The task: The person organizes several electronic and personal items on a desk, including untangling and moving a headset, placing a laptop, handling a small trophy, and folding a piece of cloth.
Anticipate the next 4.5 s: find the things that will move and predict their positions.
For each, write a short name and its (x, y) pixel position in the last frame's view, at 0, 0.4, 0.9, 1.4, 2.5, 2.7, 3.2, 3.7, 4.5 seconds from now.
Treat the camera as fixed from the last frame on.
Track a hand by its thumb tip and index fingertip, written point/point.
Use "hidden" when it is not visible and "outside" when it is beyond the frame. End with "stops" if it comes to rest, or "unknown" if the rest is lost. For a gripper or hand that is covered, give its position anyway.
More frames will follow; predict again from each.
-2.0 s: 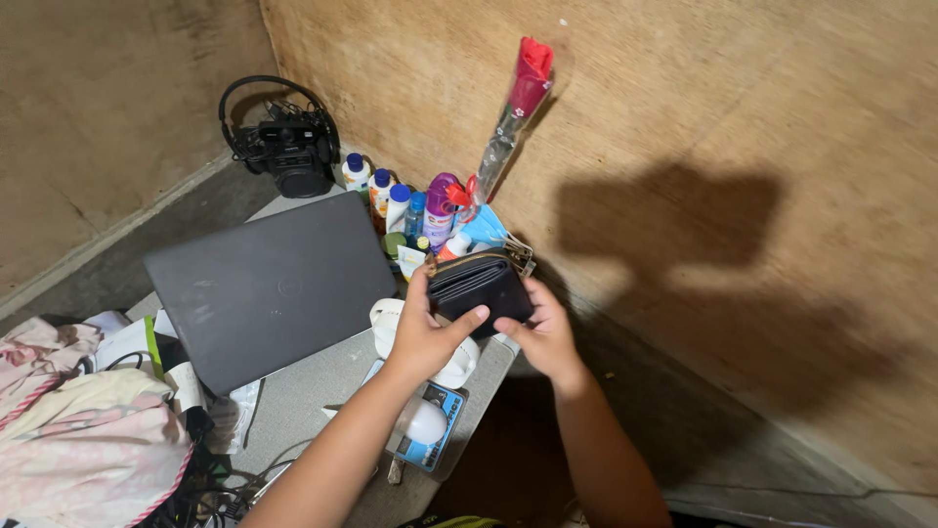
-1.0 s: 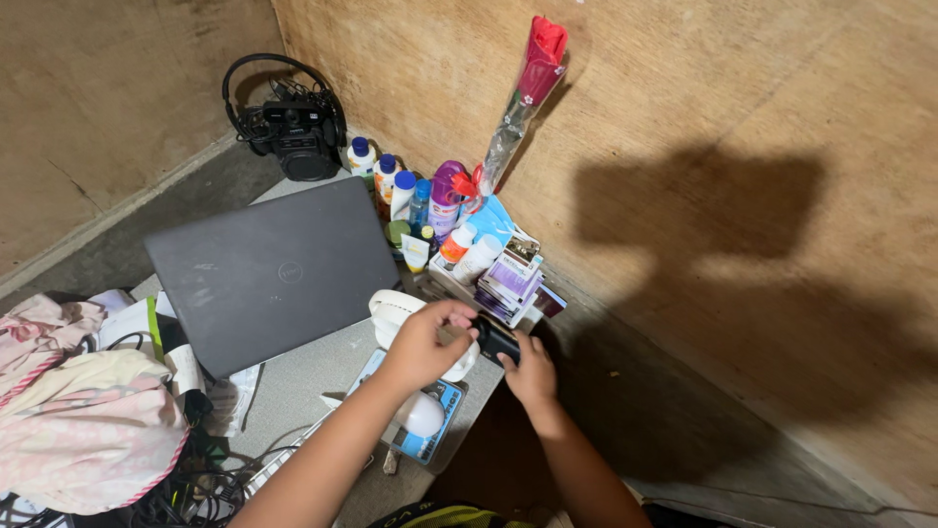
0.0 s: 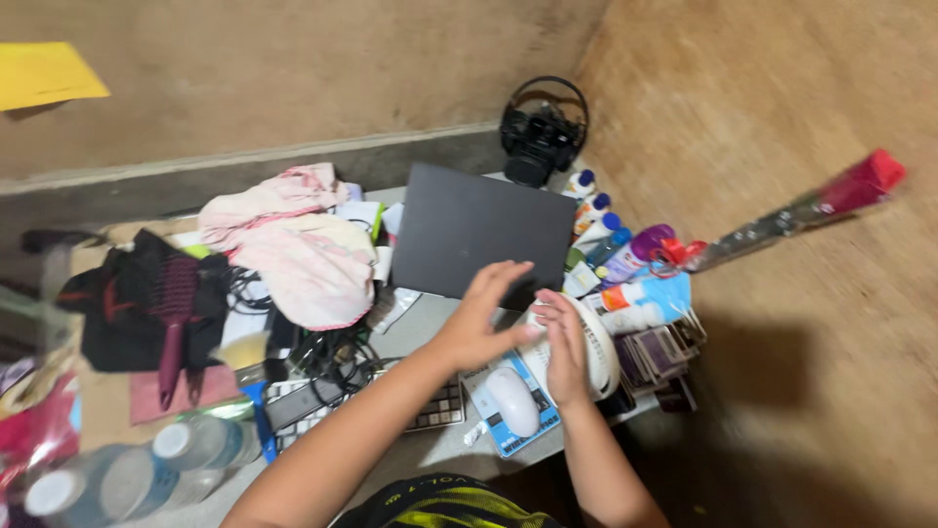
dark power strip with cord: (312, 397) (312, 397) (337, 391) (358, 380) (454, 311) (408, 331) (384, 343) (392, 354) (404, 307)
left hand: (534, 336)/(526, 265) (322, 319)/(335, 307) (336, 402)/(332, 366) (335, 352)/(336, 340) (361, 316)/(362, 296) (358, 312)/(351, 273) (401, 319)/(340, 274) (428, 352)/(386, 288) (438, 328)/(430, 300)
right hand: (552, 321)/(546, 294) (388, 368)/(391, 341) (365, 406)/(347, 359) (407, 380)/(404, 344) (490, 335)/(462, 348) (456, 357)/(430, 365) (415, 401)/(427, 360) (384, 421)/(442, 323) (409, 361)/(423, 304)

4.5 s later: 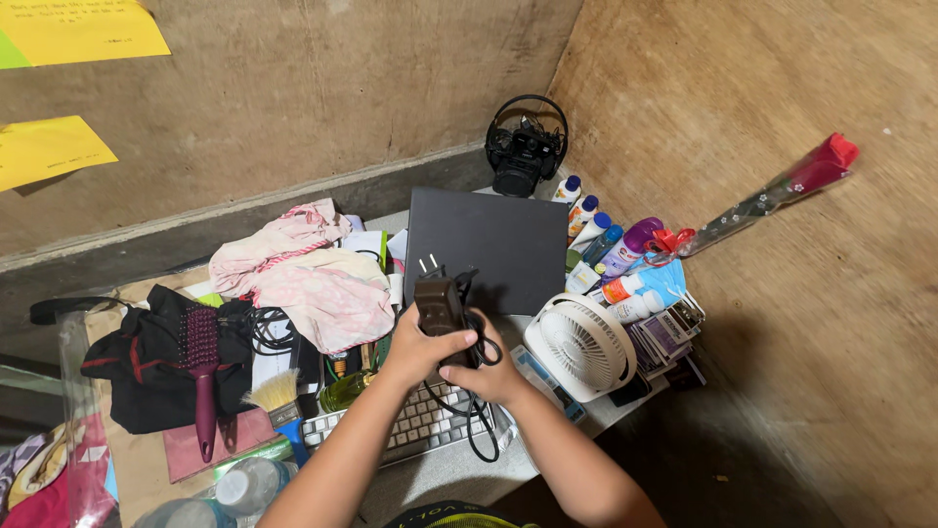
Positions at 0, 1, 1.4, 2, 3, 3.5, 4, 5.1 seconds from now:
dark power strip with cord: (444, 317) (416, 261) (420, 171) (454, 164) (455, 207) (447, 212) stops
small gold trophy: (344, 390) (344, 390) (344, 390) (344, 390) (344, 390) (344, 390) (344, 390) (396, 374)
left hand: (470, 336)/(458, 311) (437, 238)/(427, 235) (451, 142)/(448, 137) (448, 144)/(450, 172) (458, 182)/(455, 184) (436, 200)/(431, 182) (386, 298)/(380, 301) (372, 403)/(370, 361)
right hand: (445, 370)/(451, 316) (446, 278)/(474, 198) (459, 190)/(451, 96) (472, 164)/(461, 119) (467, 215)/(456, 201) (445, 181)/(442, 170) (417, 310)/(414, 310) (404, 386)/(406, 341)

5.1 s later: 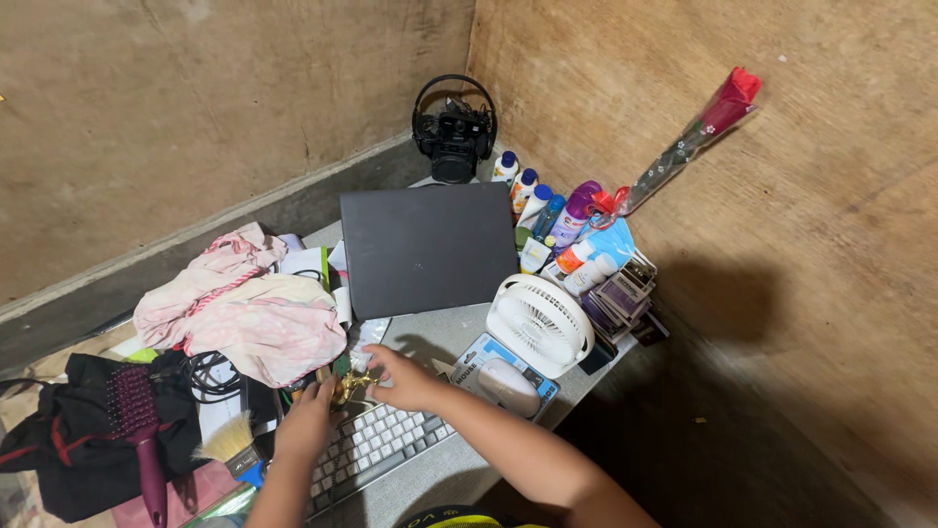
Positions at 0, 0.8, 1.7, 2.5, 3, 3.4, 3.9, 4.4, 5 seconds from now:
small gold trophy: (349, 389) (425, 290) (470, 128) (465, 148) (466, 159) (464, 165) (466, 167) (464, 163) (456, 111)
left hand: (342, 416)/(332, 376) (430, 317)/(398, 262) (443, 166)/(444, 142) (446, 147)/(450, 120) (446, 154)/(446, 134) (438, 158)/(444, 139) (444, 160)/(445, 144) (441, 162)/(440, 147) (444, 152)/(437, 125)
right hand: (368, 394)/(362, 349) (419, 306)/(419, 284) (468, 135)/(469, 123) (461, 158)/(468, 145) (469, 167)/(471, 155) (467, 177)/(468, 164) (474, 161)/(472, 164) (474, 159)/(471, 159) (466, 108)/(462, 105)

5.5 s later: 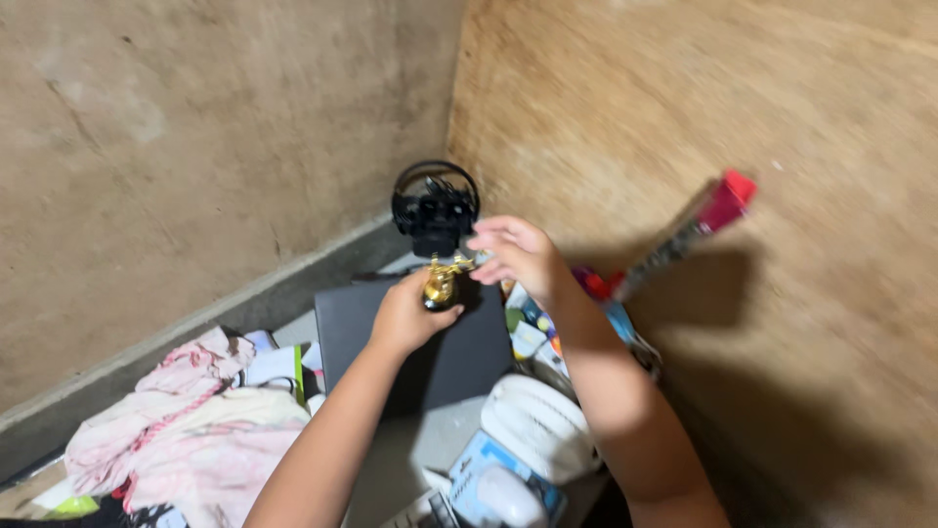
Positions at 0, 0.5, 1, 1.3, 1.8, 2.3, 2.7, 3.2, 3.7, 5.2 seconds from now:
small gold trophy: (441, 285) (419, 394) (401, 414) (386, 416) (374, 421) (440, 421) (541, 442) (549, 415) (559, 403) (553, 407)
small white desk fan: (539, 425) (533, 423) (500, 423) (459, 447) (366, 470) (389, 473) (370, 470) stops
left hand: (460, 312)/(445, 272) (441, 425)/(427, 390) (427, 444)/(406, 408) (417, 446)/(394, 409) (413, 448)/(384, 392) (467, 452)/(433, 395) (544, 476)/(549, 435) (547, 438)/(553, 410) (555, 426)/(561, 394) (406, 467)/(400, 455)
right hand: (491, 247)/(485, 244) (539, 439)/(557, 417) (499, 460)/(517, 442) (479, 461)/(485, 439) (389, 475)/(386, 457) (440, 478)/(447, 447) (559, 456)/(553, 444) (545, 455)/(556, 429) (547, 448)/(552, 433) (421, 475)/(430, 429)

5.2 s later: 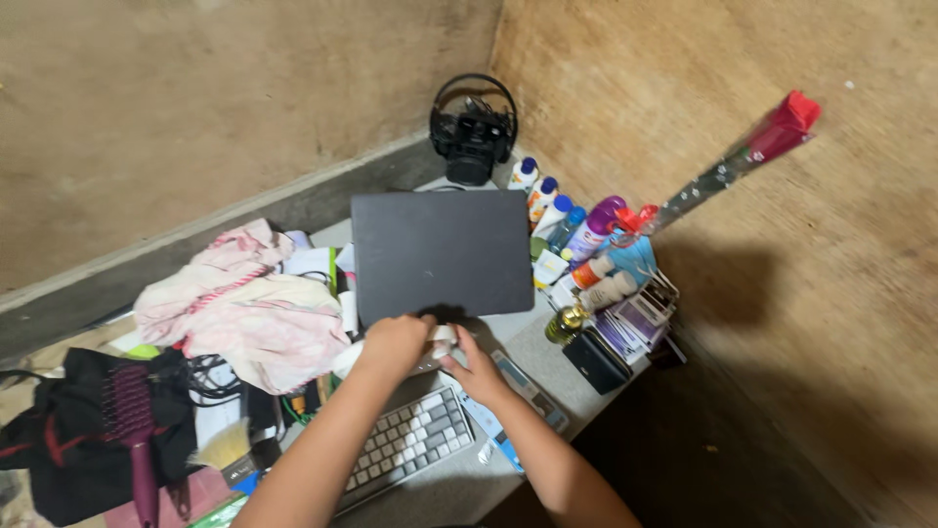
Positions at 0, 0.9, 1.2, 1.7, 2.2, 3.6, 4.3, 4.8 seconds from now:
small white desk fan: (396, 356) (399, 359) (425, 349) stops
white mouse in blue packaging: (516, 411) (505, 410) (508, 410) (548, 380) (543, 376) (555, 380) stops
small clear plastic wrapper: (487, 452) (487, 452) (487, 452) (487, 452) hidden hidden hidden (481, 378)
left hand: (430, 340)/(425, 330) (464, 332)/(463, 305) (509, 388)/(512, 377) (515, 381)/(513, 374) (499, 428)/(497, 415) (486, 428)/(491, 409) (499, 409)/(497, 399) (480, 393)/(481, 383)
right hand: (440, 357)/(452, 320) (493, 363)/(498, 340) (497, 463)/(527, 382) (546, 437)/(567, 365) (543, 427)/(562, 365) (490, 402)/(489, 379) (504, 393)/(506, 378) (484, 386)/(484, 369)

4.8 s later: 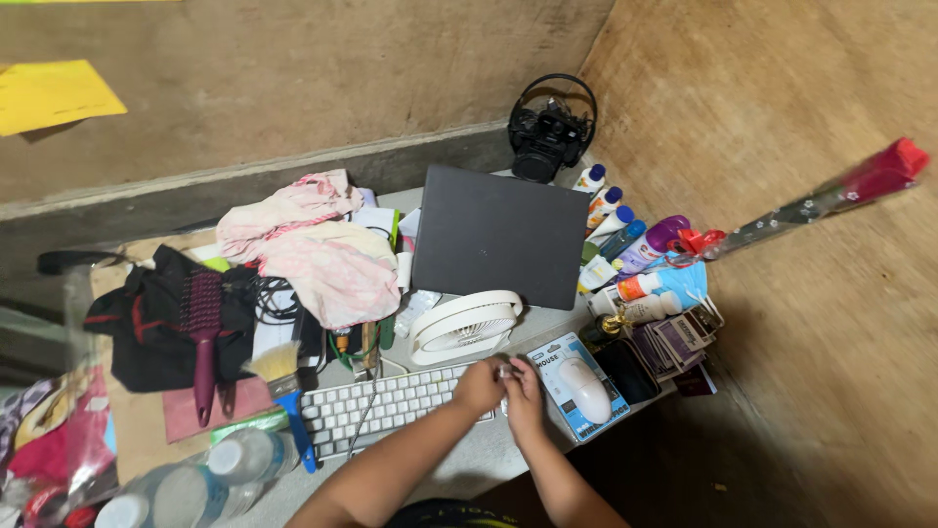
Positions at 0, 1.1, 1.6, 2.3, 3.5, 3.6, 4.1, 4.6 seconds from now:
small clear plastic wrapper: (506, 370) (375, 366) hidden hidden hidden hidden hidden hidden
pink and white cloth: (314, 249) (314, 249) (314, 249) (297, 235) (528, 298) (531, 311) (467, 325) (357, 384)
left hand: (505, 381)/(507, 372) (364, 369)/(339, 353) (353, 340)/(346, 335) (353, 329)/(298, 295) (325, 293)/(298, 233) (292, 244)/(300, 231) (371, 225)/(375, 204) (326, 366)/(367, 364)
right hand: (508, 377)/(510, 362) (385, 375)/(383, 349) (369, 321)/(366, 321) (365, 262)/(353, 270) (927, 300)/(885, 255) outside (590, 305)/(569, 303) (440, 387)/(445, 355)

